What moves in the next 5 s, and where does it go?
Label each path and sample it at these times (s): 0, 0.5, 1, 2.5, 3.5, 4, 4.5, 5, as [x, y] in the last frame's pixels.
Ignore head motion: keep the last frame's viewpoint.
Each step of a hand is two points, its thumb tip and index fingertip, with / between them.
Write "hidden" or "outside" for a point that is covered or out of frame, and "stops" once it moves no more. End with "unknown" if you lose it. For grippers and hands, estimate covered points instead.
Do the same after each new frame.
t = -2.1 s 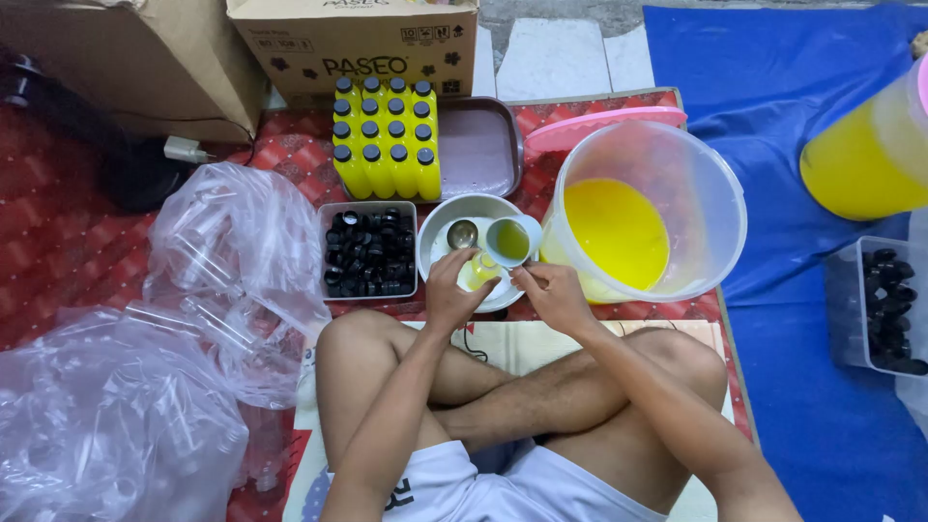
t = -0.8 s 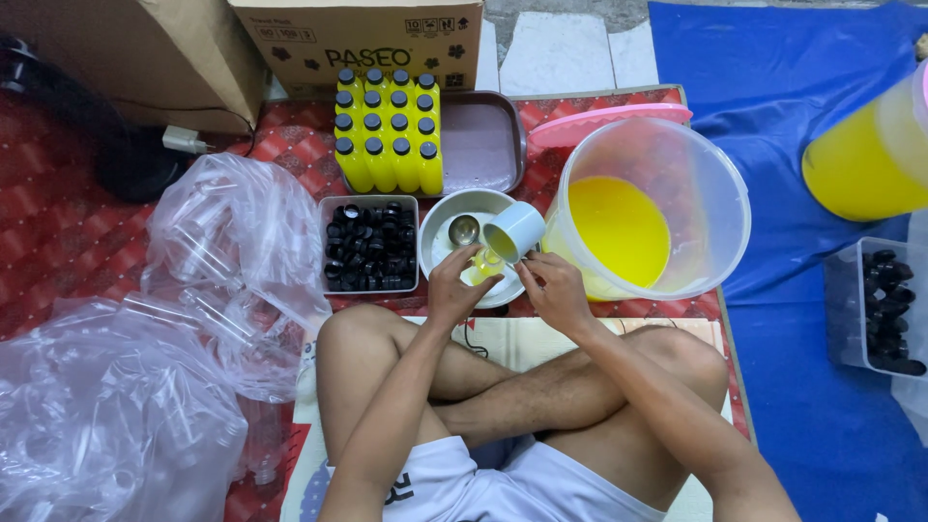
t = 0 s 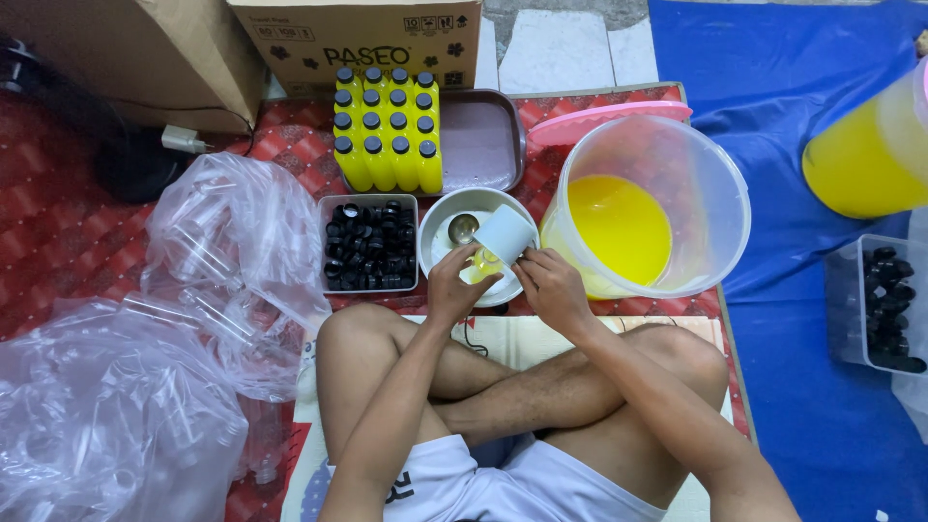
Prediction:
light blue plastic mug: [505, 235] [513, 228] [637, 215] [564, 205] [513, 233] [510, 231] [546, 206] [645, 251]
right hand: [514, 266]/[517, 267] [523, 259]/[527, 265] [652, 211]/[658, 217] [577, 235]/[568, 246] [521, 268]/[521, 263] [519, 269]/[520, 264] [550, 245]/[550, 245] [652, 252]/[653, 248]

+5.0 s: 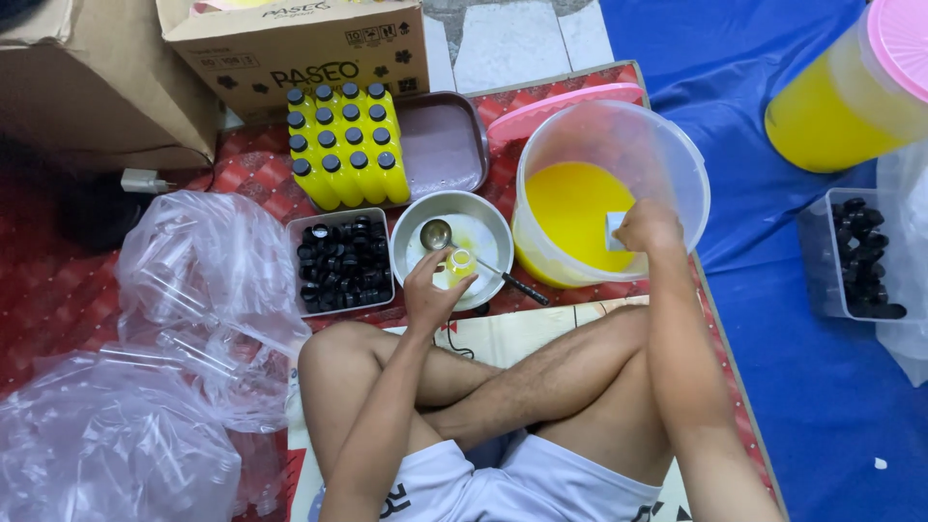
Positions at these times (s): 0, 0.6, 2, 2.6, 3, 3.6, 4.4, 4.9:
light blue plastic mug: [618, 231] [583, 187] [477, 231] [470, 239] [472, 236] [474, 234] [471, 238] [582, 173]
small clear plastic bottle: [458, 267] [448, 268] [437, 263] [444, 270] stops
left hand: [477, 276]/[450, 248] [464, 275]/[435, 251] [456, 270]/[426, 246] [464, 275]/[438, 250] stops
right hand: [624, 231]/[625, 227] [609, 184]/[604, 206] [497, 244]/[492, 266] [483, 265]/[479, 271] [480, 266]/[476, 268] [482, 266]/[484, 264] [482, 265]/[482, 269] [596, 172]/[597, 187]

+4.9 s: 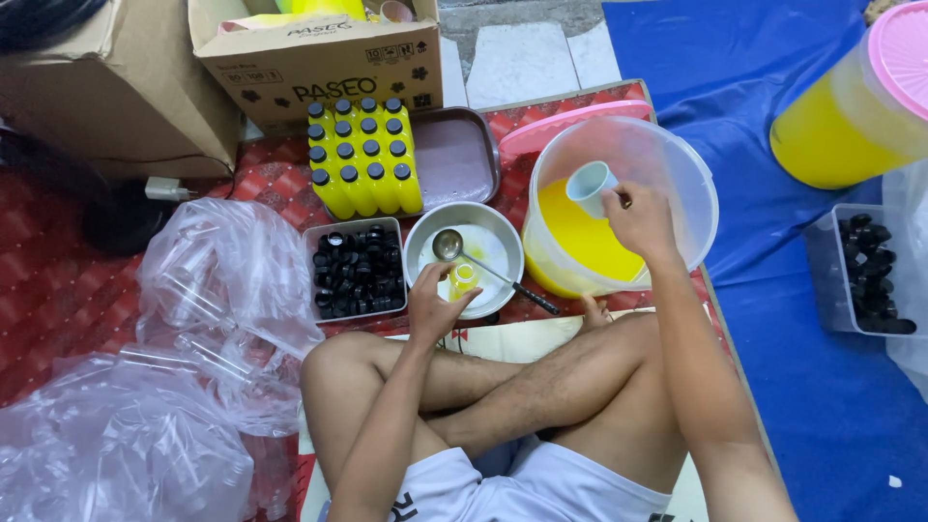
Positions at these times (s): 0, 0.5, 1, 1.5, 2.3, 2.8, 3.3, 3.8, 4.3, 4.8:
light blue plastic mug: [592, 188] [570, 234] [608, 172] [574, 186] [480, 248] [479, 249] [475, 248] [476, 250] [594, 201] [582, 238]
right hand: [606, 187]/[606, 202] [586, 226]/[583, 234] [625, 175]/[618, 189] [593, 206]/[585, 228] [487, 278]/[489, 274] [487, 282]/[489, 275] [486, 281]/[487, 276] [485, 280]/[487, 277] [602, 202]/[607, 209] [592, 231]/[597, 246]

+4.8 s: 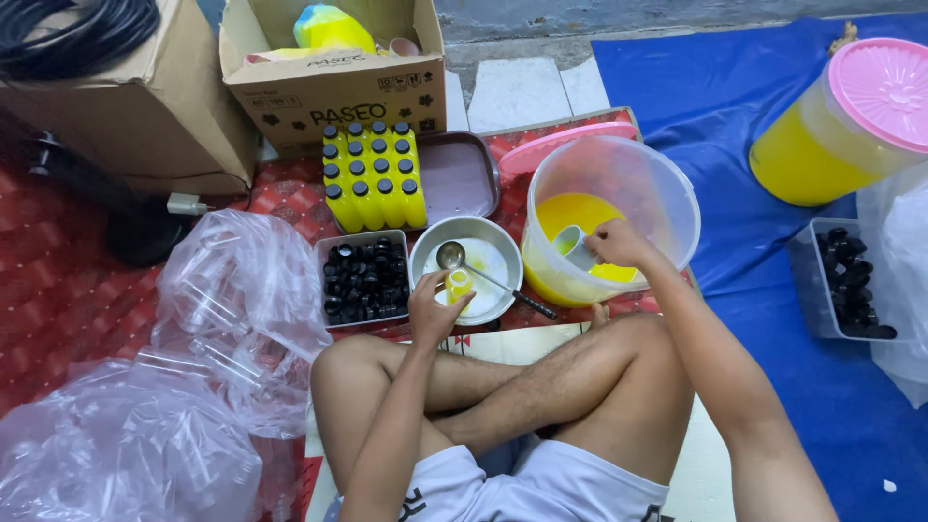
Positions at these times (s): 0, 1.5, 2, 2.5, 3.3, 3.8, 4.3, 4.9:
light blue plastic mug: [576, 246] [607, 183] [570, 173] [506, 187] [490, 250] stops
small clear plastic bottle: [457, 286] [440, 286] [461, 255] [474, 263] [461, 276] [470, 277] stops
left hand: [473, 293]/[450, 271] [457, 293]/[431, 271] [476, 262]/[456, 235] [488, 270]/[463, 245] [478, 283]/[454, 262] [489, 283]/[465, 263] stops
right hand: [585, 240]/[590, 254] [628, 169]/[622, 191] [588, 178]/[587, 194] [522, 200]/[520, 211] [492, 268]/[491, 276] [495, 273]/[494, 272] stops

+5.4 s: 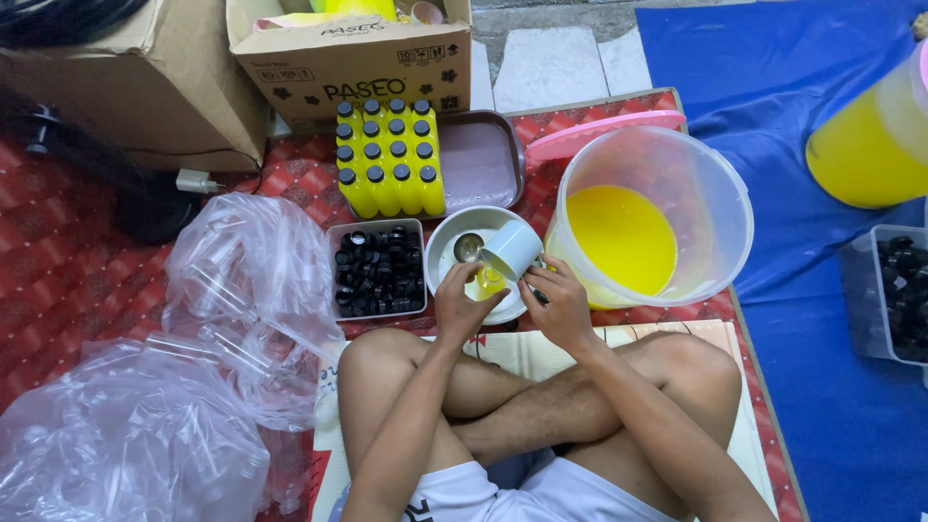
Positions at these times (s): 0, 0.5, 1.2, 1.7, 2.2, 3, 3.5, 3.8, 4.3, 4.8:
light blue plastic mug: [510, 249] [506, 253] [655, 231] [614, 237] [578, 198] [516, 255] [513, 253] [513, 254] [530, 243] [622, 233]
right hand: [520, 280]/[522, 278] [516, 282]/[518, 279] [661, 233]/[668, 228] [632, 215]/[644, 244] [604, 210]/[598, 232] [521, 284]/[522, 285] [520, 287]/[523, 287] [521, 286]/[524, 288] [550, 262]/[545, 274] [616, 252]/[620, 264]

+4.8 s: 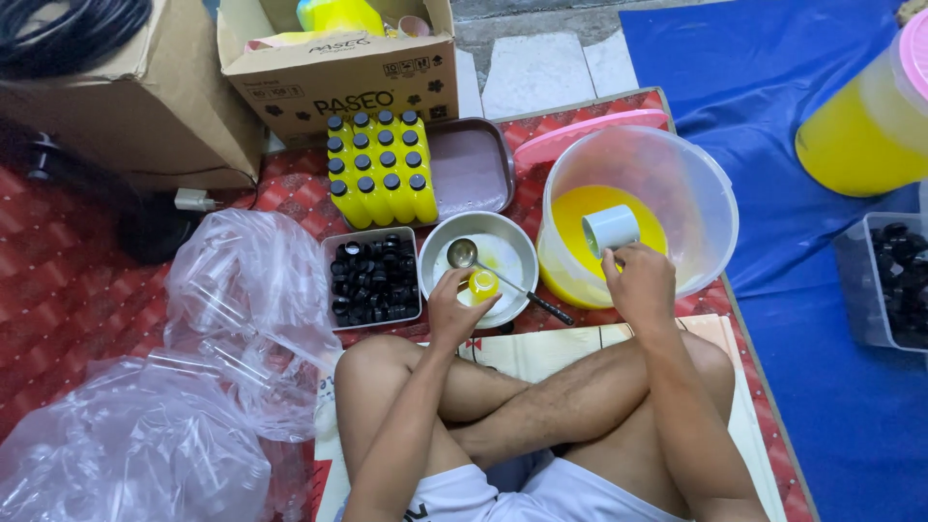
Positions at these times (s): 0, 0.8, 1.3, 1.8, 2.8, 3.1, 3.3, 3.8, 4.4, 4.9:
light blue plastic mug: [610, 231] [597, 223] [498, 278] [474, 297] [482, 301] stops
small clear plastic bottle: [483, 286] [475, 284] [448, 273] [440, 271] [477, 276] [477, 272] [478, 275] [480, 276] [484, 282] [492, 284]
black bottle cap: hidden hidden hidden hidden hidden hidden hidden [367, 269] [481, 270] [480, 263]
left hand: [498, 296]/[474, 269] [492, 291]/[465, 267] [467, 276]/[434, 260] [458, 272]/[423, 257] [433, 263]/[422, 256] [370, 293]/[367, 286] [370, 292]/[372, 290] [383, 271]/[366, 266] [493, 285]/[493, 264] [507, 278]/[471, 271]
right hand: [606, 250]/[610, 261] [602, 236]/[604, 253] [513, 285]/[521, 289] [487, 285]/[493, 293] [467, 295]/[480, 259] [466, 292]/[481, 257] [468, 291]/[484, 257] [468, 291]/[486, 255] [473, 295]/[484, 266] [479, 296]/[489, 263]

